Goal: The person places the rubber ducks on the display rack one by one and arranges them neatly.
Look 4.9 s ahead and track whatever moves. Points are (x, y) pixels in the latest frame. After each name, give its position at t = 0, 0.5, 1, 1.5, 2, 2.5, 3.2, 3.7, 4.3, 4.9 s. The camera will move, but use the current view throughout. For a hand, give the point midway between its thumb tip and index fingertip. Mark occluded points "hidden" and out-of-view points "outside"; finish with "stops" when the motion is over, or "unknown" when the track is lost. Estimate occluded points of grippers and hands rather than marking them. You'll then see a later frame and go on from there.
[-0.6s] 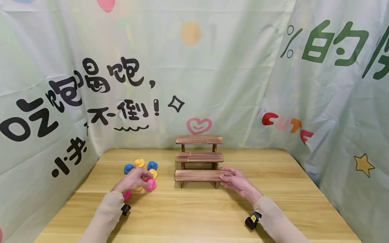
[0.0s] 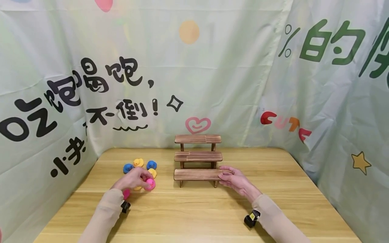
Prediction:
pink rubber duck: (150, 184) (150, 183) (154, 175) (161, 166) (170, 158) (177, 150) (189, 142) (196, 137) (203, 135) (208, 135)
left hand: (155, 186) (155, 184) (158, 177) (166, 167) (175, 160) (184, 150) (194, 141) (203, 136) (210, 133) (215, 133)

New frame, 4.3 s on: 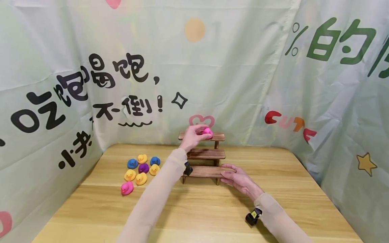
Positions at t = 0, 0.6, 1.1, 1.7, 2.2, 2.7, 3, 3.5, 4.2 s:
left hand: (214, 131) (219, 131) (219, 132) (219, 132) (219, 132) (218, 132) (210, 130) (196, 136) (179, 146)

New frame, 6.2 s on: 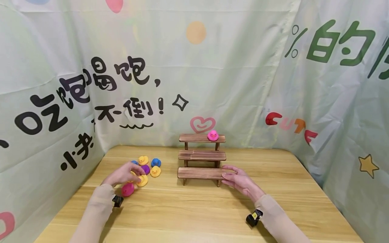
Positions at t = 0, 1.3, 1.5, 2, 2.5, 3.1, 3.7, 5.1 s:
yellow rubber duck: (142, 180) (145, 170) (147, 168) (149, 160) (155, 155) (165, 149) (172, 144) (191, 136)
left hand: (145, 180) (149, 171) (150, 168) (154, 162) (160, 154) (169, 146) (177, 140) (196, 133)

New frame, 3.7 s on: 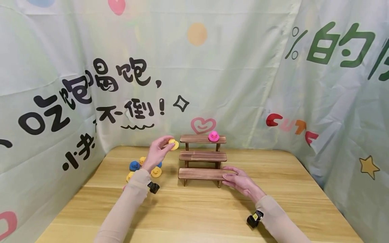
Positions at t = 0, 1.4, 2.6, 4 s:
yellow rubber duck: (173, 144) (192, 137) (199, 136) (201, 136)
left hand: (177, 141) (196, 134) (204, 132) (207, 133)

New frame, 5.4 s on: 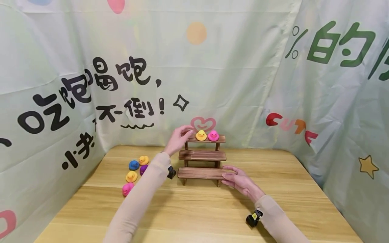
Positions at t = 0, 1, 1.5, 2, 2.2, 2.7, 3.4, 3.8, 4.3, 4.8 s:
pink rubber duck: (127, 189) (127, 189) (127, 189) (127, 189) (127, 189) (127, 189) (127, 189) (128, 189) (129, 189) (133, 183)
left hand: (197, 130) (178, 141) (167, 148) (155, 156) (150, 160) (142, 169) (132, 186) (131, 190) (130, 191) (135, 185)

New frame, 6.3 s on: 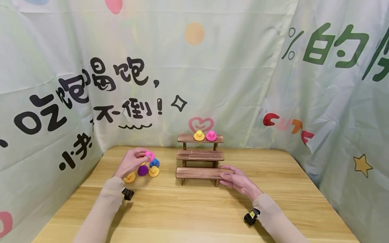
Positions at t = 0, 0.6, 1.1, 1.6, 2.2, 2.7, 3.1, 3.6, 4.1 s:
pink rubber duck: (149, 157) (157, 147) (169, 142) (175, 136) (184, 136) (187, 135) stops
left hand: (154, 156) (162, 145) (173, 140) (179, 135) (188, 135) (191, 134) (192, 134) (190, 132) (180, 129)

